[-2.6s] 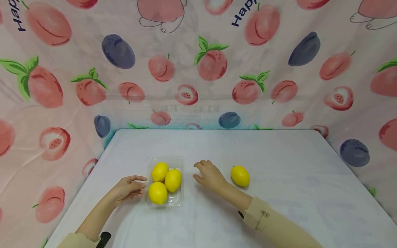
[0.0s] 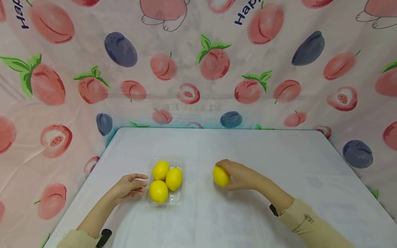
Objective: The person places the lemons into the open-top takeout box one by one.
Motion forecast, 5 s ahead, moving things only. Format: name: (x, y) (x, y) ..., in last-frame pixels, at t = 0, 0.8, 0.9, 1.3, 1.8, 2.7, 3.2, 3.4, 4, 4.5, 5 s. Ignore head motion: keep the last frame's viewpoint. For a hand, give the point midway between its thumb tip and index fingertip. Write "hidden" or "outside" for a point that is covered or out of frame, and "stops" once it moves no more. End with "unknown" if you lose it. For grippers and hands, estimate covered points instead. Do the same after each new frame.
yellow lemon: (221, 176) (186, 186) (182, 188) (174, 192) stops
yellow lemon: (159, 192) (159, 192) (159, 192) (159, 192) (159, 192) (159, 192) (159, 192) (159, 192) (156, 184) stops
right hand: (222, 176) (187, 185) (183, 188) (174, 191) (171, 190) (171, 189) (172, 187) (171, 187) (158, 188) (158, 192) (185, 185)

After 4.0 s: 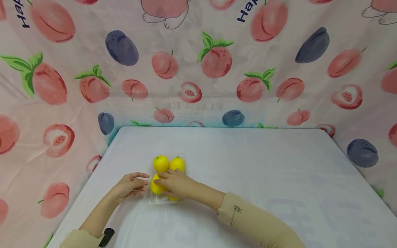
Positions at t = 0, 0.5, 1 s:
right hand: (160, 187) (160, 192) (187, 185)

